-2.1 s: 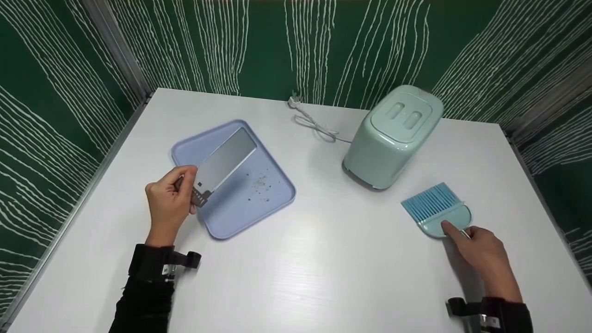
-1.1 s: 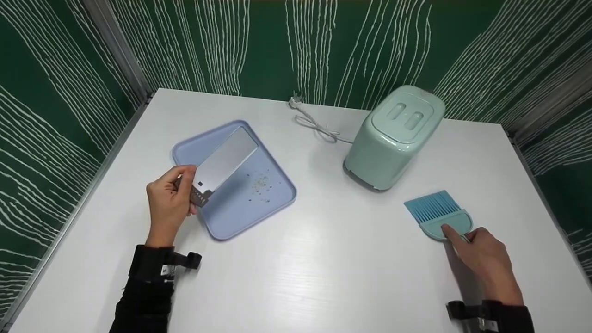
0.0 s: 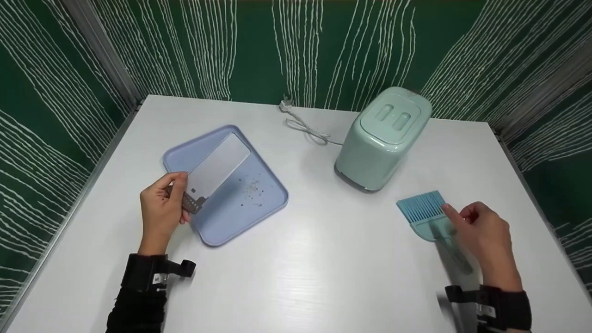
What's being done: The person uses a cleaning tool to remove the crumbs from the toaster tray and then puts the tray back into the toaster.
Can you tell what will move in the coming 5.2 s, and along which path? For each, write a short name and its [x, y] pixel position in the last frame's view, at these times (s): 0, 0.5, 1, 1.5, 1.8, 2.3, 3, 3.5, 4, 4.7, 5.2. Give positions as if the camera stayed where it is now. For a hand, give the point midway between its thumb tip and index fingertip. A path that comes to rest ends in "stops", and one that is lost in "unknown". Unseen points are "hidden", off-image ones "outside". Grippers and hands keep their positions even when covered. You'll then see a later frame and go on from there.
metal toaster crumb tray: [216, 171] [219, 172] [224, 173] [243, 179] [259, 181] [294, 191] [322, 199] [330, 204] [334, 202] [335, 202] [338, 199]
left hand: [202, 174] [203, 175] [208, 176] [227, 181] [245, 184] [282, 194] [316, 202] [324, 209] [328, 210] [330, 208] [336, 206]
right hand: [464, 211] [446, 160] [409, 138] [394, 141] stops

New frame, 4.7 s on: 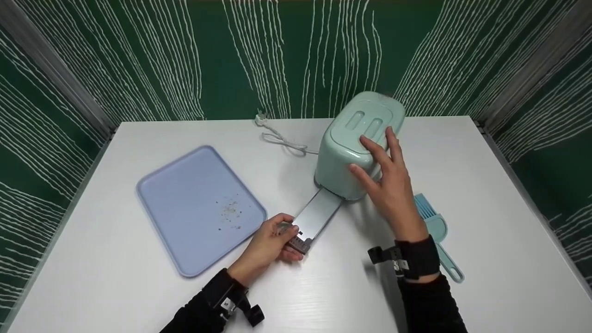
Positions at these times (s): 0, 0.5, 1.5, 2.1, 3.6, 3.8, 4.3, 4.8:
metal toaster crumb tray: [314, 217] [318, 214] [324, 207] [326, 205] [328, 198] stops
left hand: [310, 224] [316, 221] [326, 210] [328, 208] [337, 197] stops

